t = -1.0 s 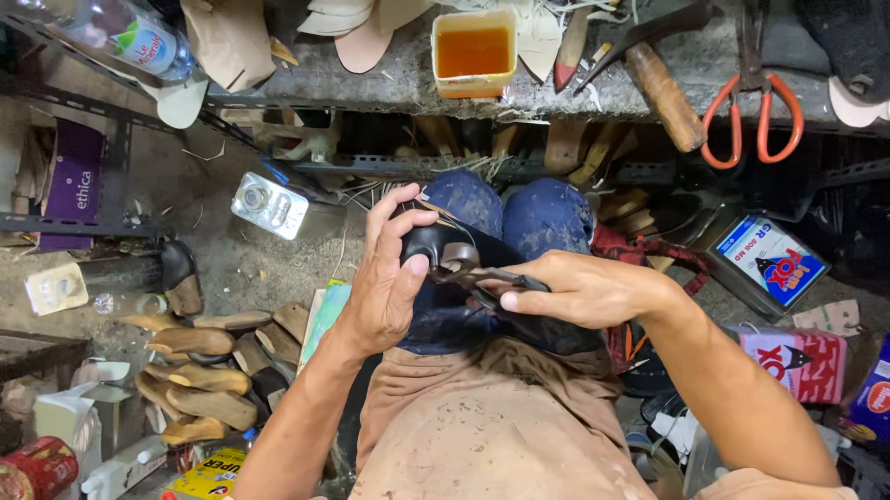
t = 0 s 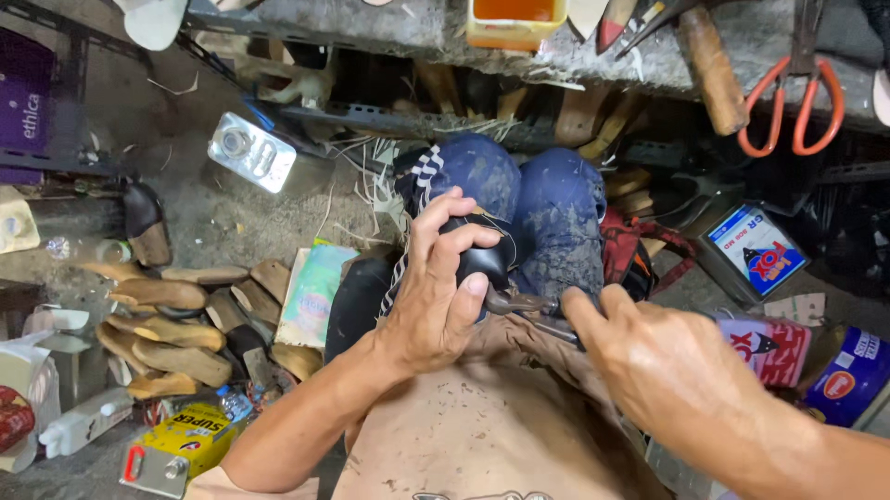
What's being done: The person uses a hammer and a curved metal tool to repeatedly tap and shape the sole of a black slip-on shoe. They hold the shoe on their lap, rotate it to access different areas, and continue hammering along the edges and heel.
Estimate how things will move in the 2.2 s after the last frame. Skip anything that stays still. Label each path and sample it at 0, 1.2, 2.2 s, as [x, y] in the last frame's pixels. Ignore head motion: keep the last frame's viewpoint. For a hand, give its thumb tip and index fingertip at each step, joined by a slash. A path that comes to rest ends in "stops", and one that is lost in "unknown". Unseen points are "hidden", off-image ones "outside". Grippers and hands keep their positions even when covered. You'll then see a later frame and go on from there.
black slip-on shoe: [477, 253] [481, 243] [457, 242]
curved metal lasting pliers: [535, 311] [531, 276] [502, 293]
left hand: [478, 281]/[492, 234] [474, 260]/[489, 221] [453, 253]/[466, 216]
right hand: [610, 337]/[596, 329] [582, 305]/[560, 287] [532, 318]/[506, 277]

